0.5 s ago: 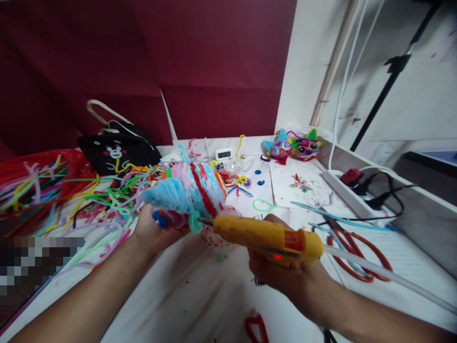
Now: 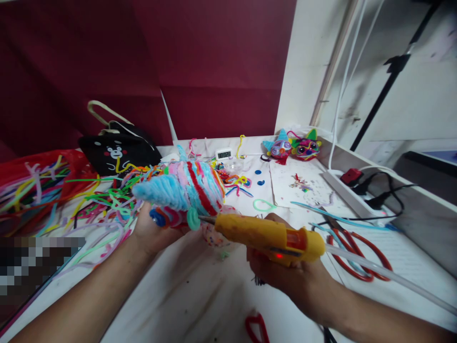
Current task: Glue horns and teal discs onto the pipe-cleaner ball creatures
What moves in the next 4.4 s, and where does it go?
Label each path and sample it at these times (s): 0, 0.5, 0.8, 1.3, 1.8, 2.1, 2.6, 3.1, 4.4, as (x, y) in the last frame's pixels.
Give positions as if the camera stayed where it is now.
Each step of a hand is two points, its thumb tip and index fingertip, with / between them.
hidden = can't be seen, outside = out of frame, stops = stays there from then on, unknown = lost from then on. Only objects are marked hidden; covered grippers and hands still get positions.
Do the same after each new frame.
right hand: (251, 263)/(267, 253) (249, 267)/(263, 254) (251, 267)/(262, 251) (251, 266)/(261, 251) (249, 275)/(263, 252) (247, 274)/(262, 254) unknown

